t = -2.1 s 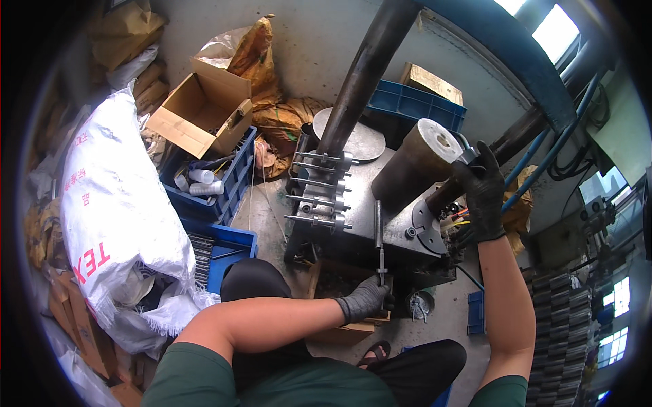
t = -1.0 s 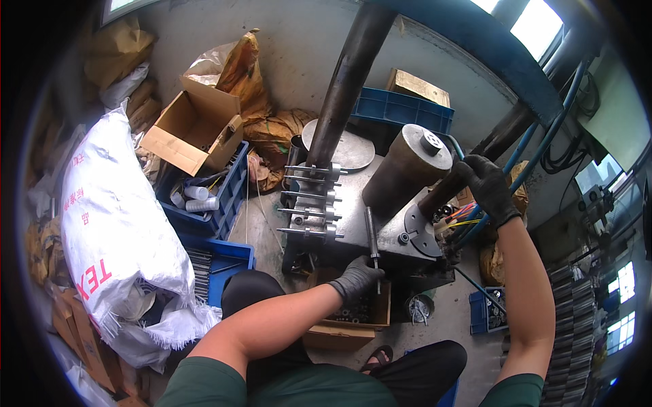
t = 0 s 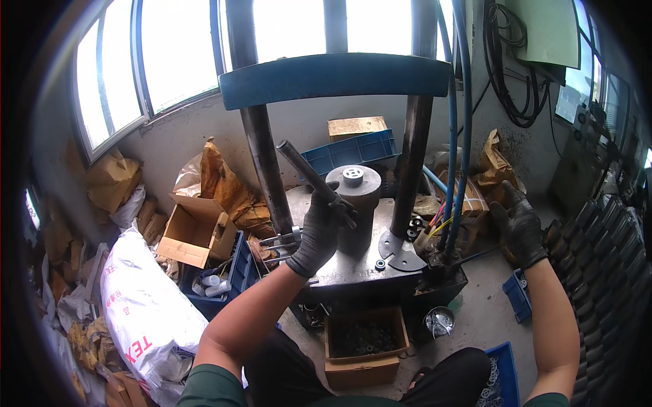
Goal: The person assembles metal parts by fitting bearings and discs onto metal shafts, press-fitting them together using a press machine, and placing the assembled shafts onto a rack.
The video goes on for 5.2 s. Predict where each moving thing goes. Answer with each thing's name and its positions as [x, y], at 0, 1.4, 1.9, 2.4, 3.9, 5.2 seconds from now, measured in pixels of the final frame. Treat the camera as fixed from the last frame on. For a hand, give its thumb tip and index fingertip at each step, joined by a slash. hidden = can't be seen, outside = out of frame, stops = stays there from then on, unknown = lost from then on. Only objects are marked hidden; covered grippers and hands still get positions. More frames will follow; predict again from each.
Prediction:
metal shaft with bearing: [343, 211] [350, 151] [353, 149] [354, 150] [354, 155] [354, 156]
steel sleeve tube: [305, 169] [347, 108] [352, 108] [353, 110] [354, 113] [352, 118]
press lever with ball knob: [481, 253] [476, 286] [470, 296] [470, 296] [470, 297] [485, 285]
left hand: [343, 204]/[337, 184] [353, 151]/[354, 151] [355, 149]/[357, 154] [357, 149]/[357, 153] [355, 146]/[356, 148] [358, 152]/[360, 149]
right hand: [495, 205]/[506, 187] [496, 320]/[490, 308] [486, 339]/[491, 339] [487, 336]/[493, 337] [487, 343]/[487, 340] [506, 178]/[512, 172]

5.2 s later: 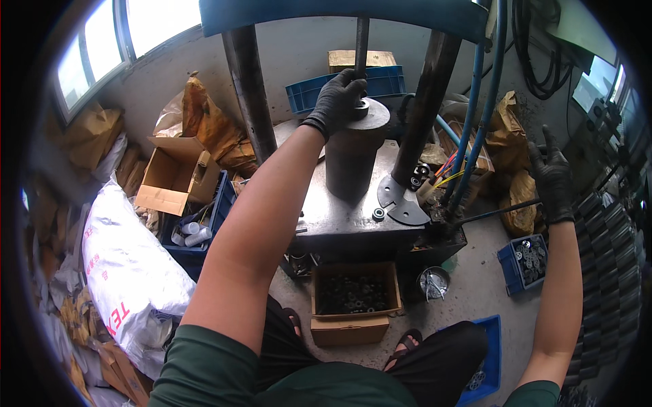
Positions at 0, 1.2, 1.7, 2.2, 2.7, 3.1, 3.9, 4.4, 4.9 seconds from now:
perforated metal disc: [360, 109] [352, 276] [369, 298] [359, 262] [359, 267] [318, 247] [288, 185] [291, 183] [286, 185]
metal shaft with bearing: [360, 88] [349, 261] [361, 269] [352, 248] [346, 244] [333, 241] [277, 185] [273, 186] [270, 189]
steel sleeve tube: [362, 45] [337, 218] stops
left hand: [364, 83]/[366, 80] [349, 239]/[359, 253] [376, 279]/[379, 270] [367, 262]/[369, 244] [359, 258]/[361, 240] [340, 246]/[339, 232] [262, 181]/[266, 180] [261, 193]/[267, 193] [347, 241]/[361, 217]
right hand: [533, 144]/[538, 138] [418, 274]/[421, 256] [386, 275]/[368, 273] [381, 278]/[364, 256] [378, 264]/[350, 270] [381, 259]/[358, 267] [380, 273]/[364, 277] [366, 285]/[362, 285] [338, 284]/[333, 270]

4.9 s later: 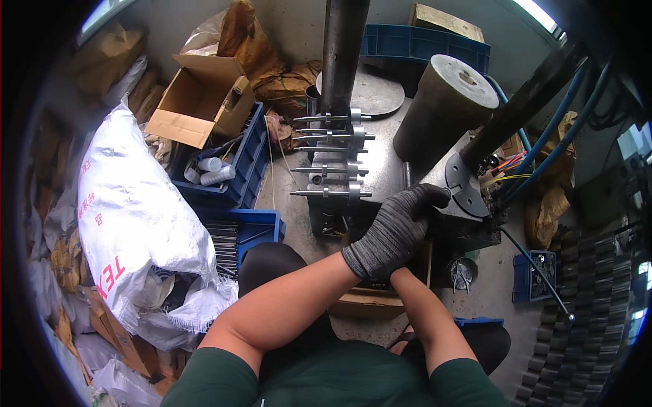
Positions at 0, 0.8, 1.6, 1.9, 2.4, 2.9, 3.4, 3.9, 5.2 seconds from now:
small ball bearing: hidden hidden hidden hidden [425, 250] [423, 243] [444, 262] hidden [432, 253]
left hand: [417, 220]/[440, 197] [428, 270]/[443, 256] [434, 261]/[443, 240] [435, 263]/[437, 243] [420, 253]/[426, 241] [416, 243]/[425, 234] [422, 242]/[432, 229] [428, 277]/[440, 263] [430, 255]/[432, 241]
right hand: [367, 253]/[364, 236] [378, 270]/[373, 252] [448, 249]/[431, 234] [441, 245]/[426, 234] [446, 263]/[434, 236] [449, 264]/[442, 235] [456, 251]/[442, 244] [457, 248]/[438, 245] [458, 249]/[438, 239]

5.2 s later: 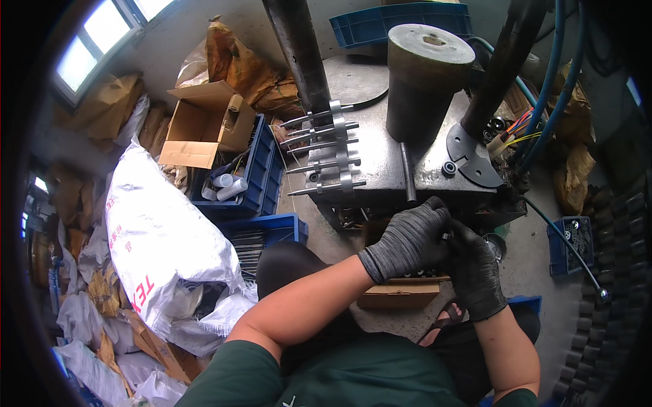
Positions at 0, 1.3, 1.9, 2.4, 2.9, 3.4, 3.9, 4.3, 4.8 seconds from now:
small ball bearing: [446, 236] [451, 238] [448, 241] [450, 239] [443, 180] [445, 149] stops
left hand: [443, 238]/[444, 223] [452, 241]/[455, 240] [449, 242]/[447, 245] [450, 242]/[449, 243] [437, 185]/[435, 177] [421, 158]/[427, 151] [322, 167]/[317, 146] [261, 248]/[260, 245] [291, 259]/[285, 252]
right hand: [471, 228]/[451, 220] [448, 251]/[458, 228] [442, 254]/[451, 225] [443, 250]/[455, 226] [463, 226]/[465, 206] [455, 234]/[449, 221] [444, 219]/[440, 198] [433, 189]/[429, 167] [470, 224]/[464, 217]

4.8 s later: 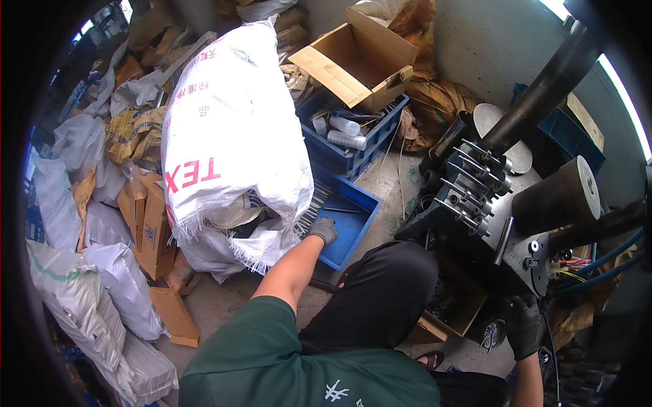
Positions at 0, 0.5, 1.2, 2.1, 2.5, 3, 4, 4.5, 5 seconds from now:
small ball bearing: hidden [490, 344] [531, 321] [530, 300] [533, 301] [537, 271] hidden hidden hidden
plain metal shaft: [343, 211] [345, 213] [353, 192] [522, 318] [529, 319] [535, 297] outside hidden hidden
left hand: [336, 232]/[332, 221] [338, 230]/[338, 214] [348, 193]/[350, 192] [495, 331]/[496, 317] [494, 325]/[497, 314] [495, 307]/[499, 300] [453, 318]/[461, 311] [439, 315]/[446, 308] [432, 312]/[436, 304]
right hand: [513, 309]/[515, 301] [494, 348]/[492, 344] [526, 327]/[533, 314] [535, 308]/[537, 296] [537, 301]/[532, 296] [524, 291]/[515, 282] outside outside outside

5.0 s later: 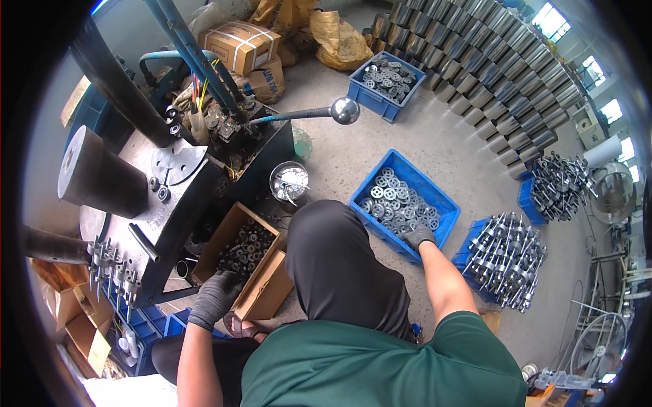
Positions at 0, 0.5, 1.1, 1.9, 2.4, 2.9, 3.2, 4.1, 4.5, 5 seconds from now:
plain metal shaft: hidden hidden hidden [432, 210] [429, 211] [417, 214] [435, 210] hidden hidden hidden
stack of perforated metal discs: hidden hidden hidden [405, 204] [405, 204] [408, 206] [413, 203] [410, 199] [420, 198] [415, 195]
right hand: [404, 233]/[417, 230] [399, 226]/[406, 221] [408, 237]/[409, 225] [423, 193]/[426, 193] [423, 212]/[431, 206] [420, 216]/[416, 211] [421, 214]/[416, 208] [398, 226]/[413, 211] [400, 217]/[416, 217] [400, 218]/[415, 215]

